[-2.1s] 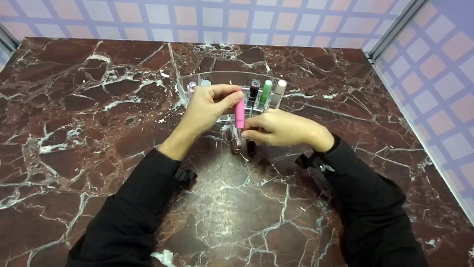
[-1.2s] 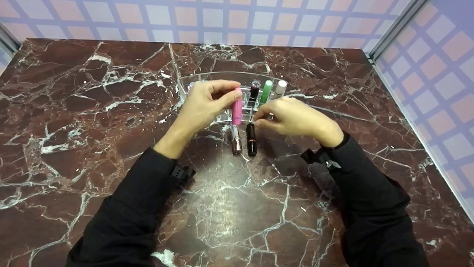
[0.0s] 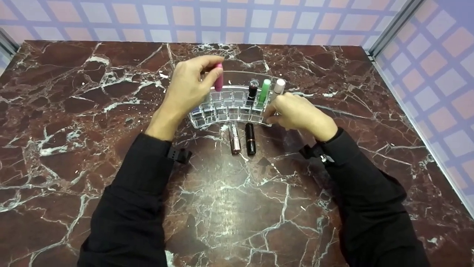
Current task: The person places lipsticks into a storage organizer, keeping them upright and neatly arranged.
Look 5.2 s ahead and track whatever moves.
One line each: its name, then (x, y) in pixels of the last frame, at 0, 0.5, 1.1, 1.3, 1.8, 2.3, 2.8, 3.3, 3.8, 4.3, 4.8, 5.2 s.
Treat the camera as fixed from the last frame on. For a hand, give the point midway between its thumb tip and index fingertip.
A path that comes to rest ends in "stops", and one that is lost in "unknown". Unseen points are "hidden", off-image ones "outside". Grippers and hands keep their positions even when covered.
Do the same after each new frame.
pink lipstick: (218, 78) (216, 86) (216, 91) stops
left hand: (218, 64) (217, 75) (217, 78) (215, 79) (216, 81) (216, 80) (217, 81) (216, 80) (218, 74) (216, 91) (204, 114) (199, 111)

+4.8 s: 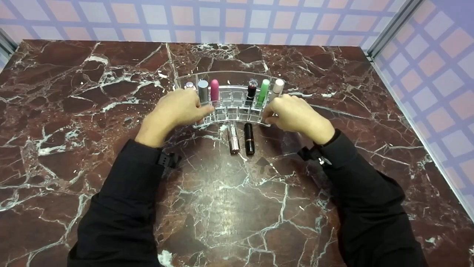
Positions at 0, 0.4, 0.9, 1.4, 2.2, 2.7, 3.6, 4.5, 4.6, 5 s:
left hand: (203, 113) (198, 111) (188, 120) stops
right hand: (262, 119) (262, 119) (262, 119) (262, 119) (262, 118) (261, 116) (248, 128) (253, 130) stops

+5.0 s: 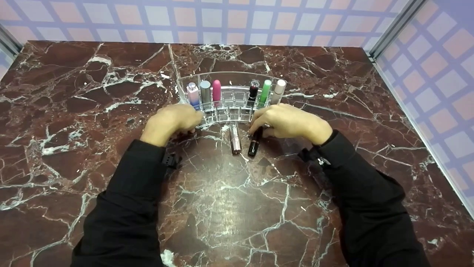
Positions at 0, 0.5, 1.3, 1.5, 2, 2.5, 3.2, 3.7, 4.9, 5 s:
black lipstick with gold band: (256, 141) (258, 140) (246, 97) (241, 96) (237, 94) (234, 89) (233, 95) (234, 98) (236, 104) (235, 104)
left hand: (192, 121) (192, 120) (227, 94) (229, 99) (223, 97) (219, 93) (220, 104) (224, 113) (228, 122) (228, 122)
right hand: (253, 132) (258, 131) (250, 97) (246, 96) (244, 95) (245, 89) (243, 90) (242, 89) (239, 90) (239, 90)

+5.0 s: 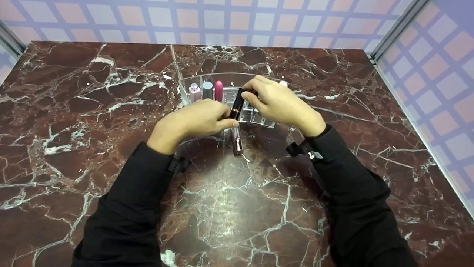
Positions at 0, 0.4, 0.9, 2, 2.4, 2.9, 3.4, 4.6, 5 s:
black lipstick with gold band: (237, 105) (237, 107) (239, 108) (242, 109) (243, 110) (243, 110) (247, 97) (245, 90) (244, 90)
left hand: (230, 123) (229, 124) (231, 124) (235, 126) (236, 127) (231, 128) (214, 118) (189, 113) (188, 115)
right hand: (241, 92) (240, 93) (239, 92) (239, 93) (238, 94) (238, 93) (244, 80) stops

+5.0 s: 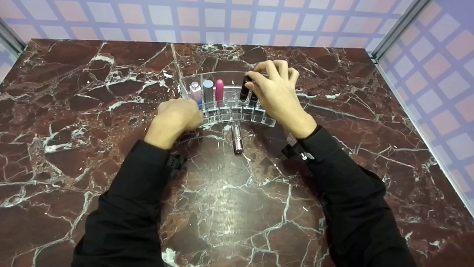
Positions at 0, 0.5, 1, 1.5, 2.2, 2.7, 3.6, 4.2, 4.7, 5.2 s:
right hand: (244, 78) (243, 80) (244, 78) (249, 72) (260, 74) (271, 112) (274, 118) stops

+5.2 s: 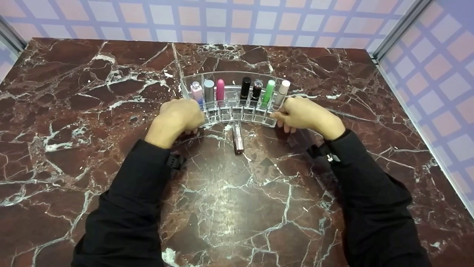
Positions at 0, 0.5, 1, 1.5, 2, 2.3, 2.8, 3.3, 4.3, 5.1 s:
shiny silver lipstick: (238, 139) (238, 139) (238, 139) (238, 139) (238, 139) (238, 139) (231, 145) (220, 146) (223, 138) (237, 116)
left hand: (191, 122) (194, 118) (201, 113) (222, 121) (232, 120) (233, 122) (225, 128) (216, 130) (222, 120) (229, 101)

